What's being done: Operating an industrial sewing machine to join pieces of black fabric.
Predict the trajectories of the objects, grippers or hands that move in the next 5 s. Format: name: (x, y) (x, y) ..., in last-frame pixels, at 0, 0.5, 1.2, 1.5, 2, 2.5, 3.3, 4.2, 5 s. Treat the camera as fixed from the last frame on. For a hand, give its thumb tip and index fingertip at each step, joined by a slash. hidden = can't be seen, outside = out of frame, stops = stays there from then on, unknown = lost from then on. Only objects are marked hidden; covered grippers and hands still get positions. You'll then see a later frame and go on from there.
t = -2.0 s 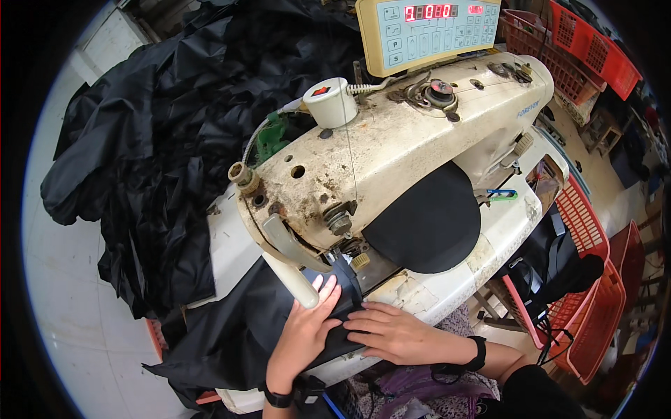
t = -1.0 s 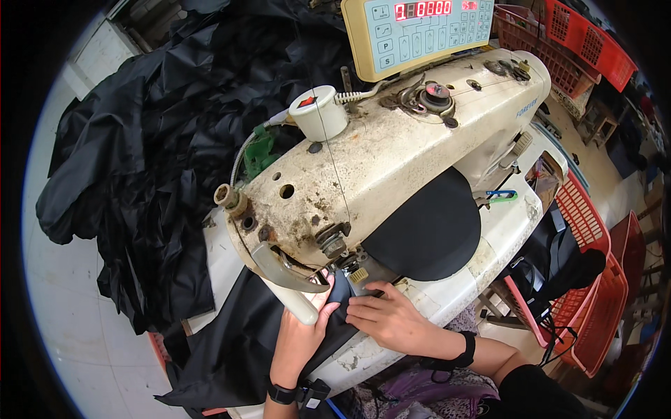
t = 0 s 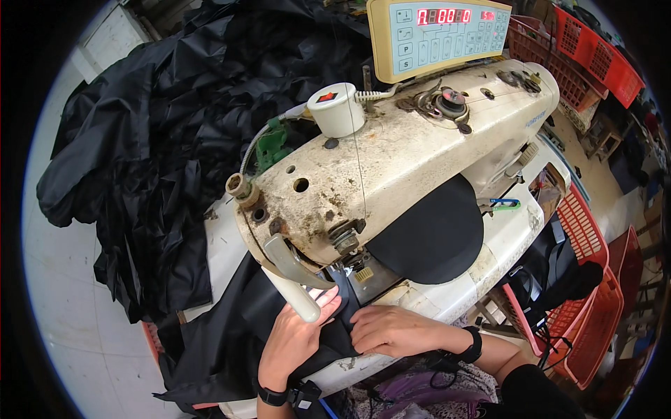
left hand: (319, 321)/(337, 298) (326, 312)/(335, 289) (337, 303)/(340, 280) (328, 304)/(344, 280) (295, 307)/(309, 287) (325, 306)/(338, 291) (330, 293)/(336, 283) (326, 300)/(333, 289) (332, 309)/(341, 296)
right hand: (363, 358)/(362, 352) (361, 351)/(361, 343) (361, 341)/(361, 332) (359, 338)/(363, 331) (368, 364)/(370, 349) (379, 348)/(378, 344) (351, 324)/(347, 317) (352, 330)/(350, 322) (355, 331)/(355, 320)

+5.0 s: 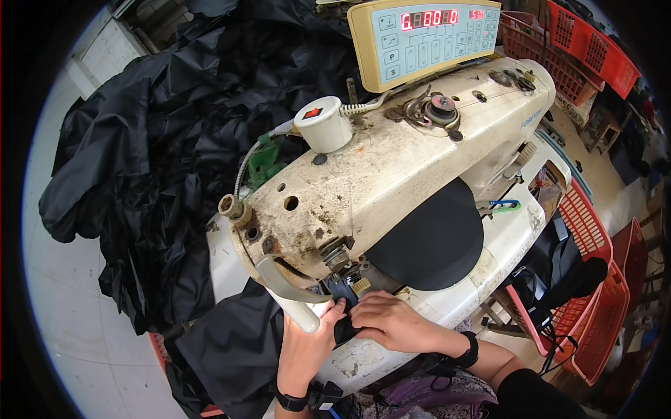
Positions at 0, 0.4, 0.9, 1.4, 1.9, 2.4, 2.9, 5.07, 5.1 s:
black fabric workpiece: (241, 344) (238, 350) (251, 349) (254, 349) (252, 349) (251, 346) (245, 348) (249, 343) (249, 343)
left hand: (335, 317)/(343, 304) (295, 310)/(297, 297) (328, 324)/(334, 311) (321, 331)/(335, 315) (335, 321)/(343, 309) (334, 308)/(340, 298) (330, 316)/(324, 301) (336, 321)/(332, 320) (336, 321)/(333, 320)
right hand: (358, 338)/(358, 327) (362, 350)/(360, 341) (377, 355)/(366, 351) (378, 356)/(368, 351) (373, 347)/(363, 343) (363, 329)/(354, 325) (357, 345)/(351, 335) (371, 336)/(361, 331) (371, 336)/(361, 330)

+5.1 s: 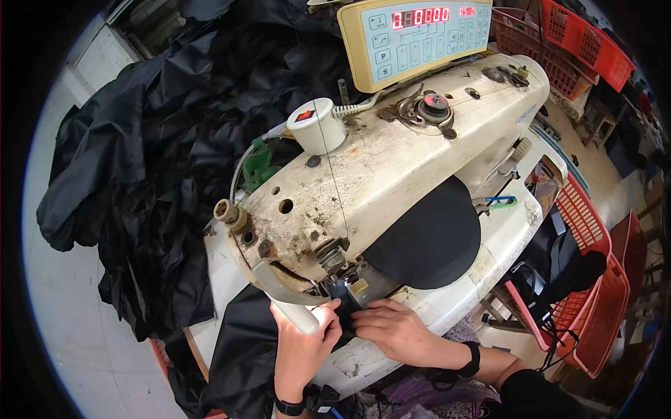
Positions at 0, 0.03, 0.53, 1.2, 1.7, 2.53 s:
round black fabric piece: (426, 235) (426, 235) (426, 235) (430, 258) (435, 262) (438, 265)
left hand: (335, 323)/(331, 322) (335, 323)/(331, 322) (330, 308)/(322, 301) (305, 340)/(322, 324) (316, 334)/(335, 309) (318, 318)/(327, 305)
right hand: (371, 337)/(360, 332) (371, 336)/(360, 331) (359, 322)/(347, 313) (365, 325)/(349, 318) (365, 324)/(350, 316) (367, 312)/(349, 294)

